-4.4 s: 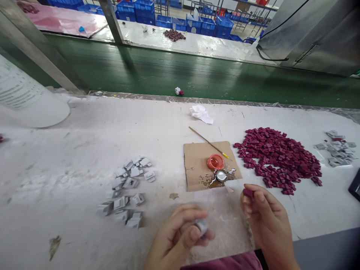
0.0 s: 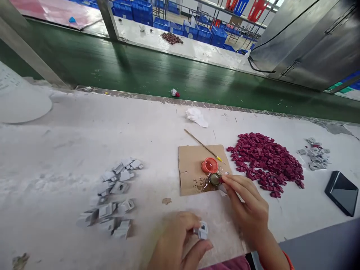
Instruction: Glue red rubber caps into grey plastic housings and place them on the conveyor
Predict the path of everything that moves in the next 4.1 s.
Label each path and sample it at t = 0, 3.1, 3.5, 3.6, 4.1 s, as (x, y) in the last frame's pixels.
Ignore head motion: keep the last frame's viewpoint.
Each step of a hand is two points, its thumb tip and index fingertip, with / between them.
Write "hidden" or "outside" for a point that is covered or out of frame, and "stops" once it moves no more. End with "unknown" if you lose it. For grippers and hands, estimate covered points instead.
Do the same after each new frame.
red rubber cap: (221, 179) (178, 96) stops
grey plastic housing: hidden (147, 167) (196, 241) (202, 243) (199, 229)
red rubber cap: hidden (243, 192) (221, 180) stops
right hand: (228, 186)/(222, 178) (246, 195)/(244, 187) (227, 185)/(223, 178) (225, 184)/(221, 179) (228, 187)/(223, 181)

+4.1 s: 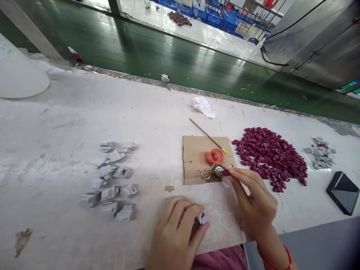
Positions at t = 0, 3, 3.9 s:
grey plastic housing: (202, 218) (69, 38) (69, 38)
red rubber cap: (226, 173) (89, 50) (89, 50)
red rubber cap: hidden (231, 173) (210, 214)
right hand: (233, 179)/(230, 172) (233, 180)/(229, 172) (224, 218)/(222, 214)

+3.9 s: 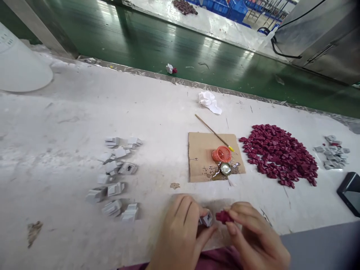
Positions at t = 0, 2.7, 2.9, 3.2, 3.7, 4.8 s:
grey plastic housing: (206, 219) (180, 61) stops
red rubber cap: (223, 217) (186, 63) stops
grey plastic housing: (130, 211) hidden (221, 241) (212, 236) (205, 214) (213, 191)
red rubber cap: hidden (233, 170) (230, 170) (237, 171) (217, 216) (225, 176)
right hand: (231, 217)/(230, 214) (243, 174)/(233, 169) (240, 175)/(229, 170) (244, 177)/(243, 171) (223, 222)/(223, 220) (263, 184)/(262, 172)

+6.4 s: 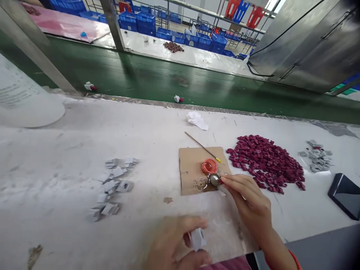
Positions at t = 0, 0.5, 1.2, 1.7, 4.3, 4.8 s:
grey plastic housing: (197, 238) (198, 231) (193, 224) (192, 225) (153, 90) (153, 90)
red rubber cap: (221, 181) (220, 179) (211, 233) (207, 235) hidden hidden
grey plastic housing: (111, 208) (111, 208) (111, 208) (111, 208) (193, 228) hidden
red rubber cap: hidden hidden hidden hidden (243, 197) (219, 179)
left hand: (210, 254)/(208, 230) (200, 237)/(201, 235) (195, 225)/(195, 224) (195, 228)/(195, 228) (193, 239)/(193, 217) unknown
right hand: (230, 185)/(221, 181) (228, 185)/(217, 181) (214, 233)/(209, 227) (208, 236)/(205, 230) (246, 197)/(245, 188) (226, 182)/(217, 175)

